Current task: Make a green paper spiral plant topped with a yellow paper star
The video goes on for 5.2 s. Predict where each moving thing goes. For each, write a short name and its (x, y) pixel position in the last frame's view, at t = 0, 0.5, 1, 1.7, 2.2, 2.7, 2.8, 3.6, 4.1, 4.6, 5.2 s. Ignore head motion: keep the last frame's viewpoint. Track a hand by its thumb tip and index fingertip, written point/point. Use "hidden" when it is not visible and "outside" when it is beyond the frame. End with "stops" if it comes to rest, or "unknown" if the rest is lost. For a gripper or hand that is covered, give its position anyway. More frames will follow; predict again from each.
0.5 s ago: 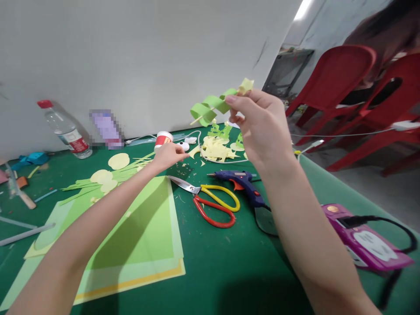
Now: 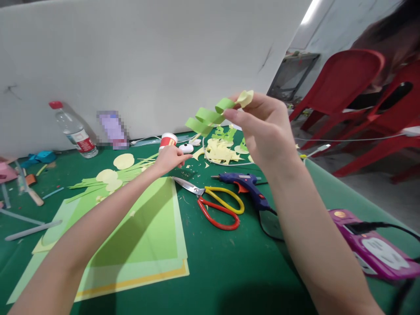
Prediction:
green paper spiral on a stick with yellow star: (219, 112) (212, 121) (208, 125) (207, 127) (209, 124) (209, 125) (209, 125) (216, 121) (216, 119) stops
left hand: (192, 159)/(187, 164) (188, 164)/(192, 155) (181, 169)/(185, 157) (185, 190)/(192, 188) (195, 197)/(198, 199) (177, 160)/(185, 152) (180, 162)/(190, 148) (181, 159)/(181, 170) (188, 168)/(183, 170) (191, 165)/(184, 166) (188, 167)/(182, 170)
right hand: (222, 115)/(228, 119) (214, 123)/(220, 124) (211, 126)/(215, 129) (212, 127)/(213, 128) (212, 124)/(215, 125) (212, 125)/(215, 126) (212, 125)/(215, 126) (220, 120)/(224, 122) (220, 117)/(225, 121) stops

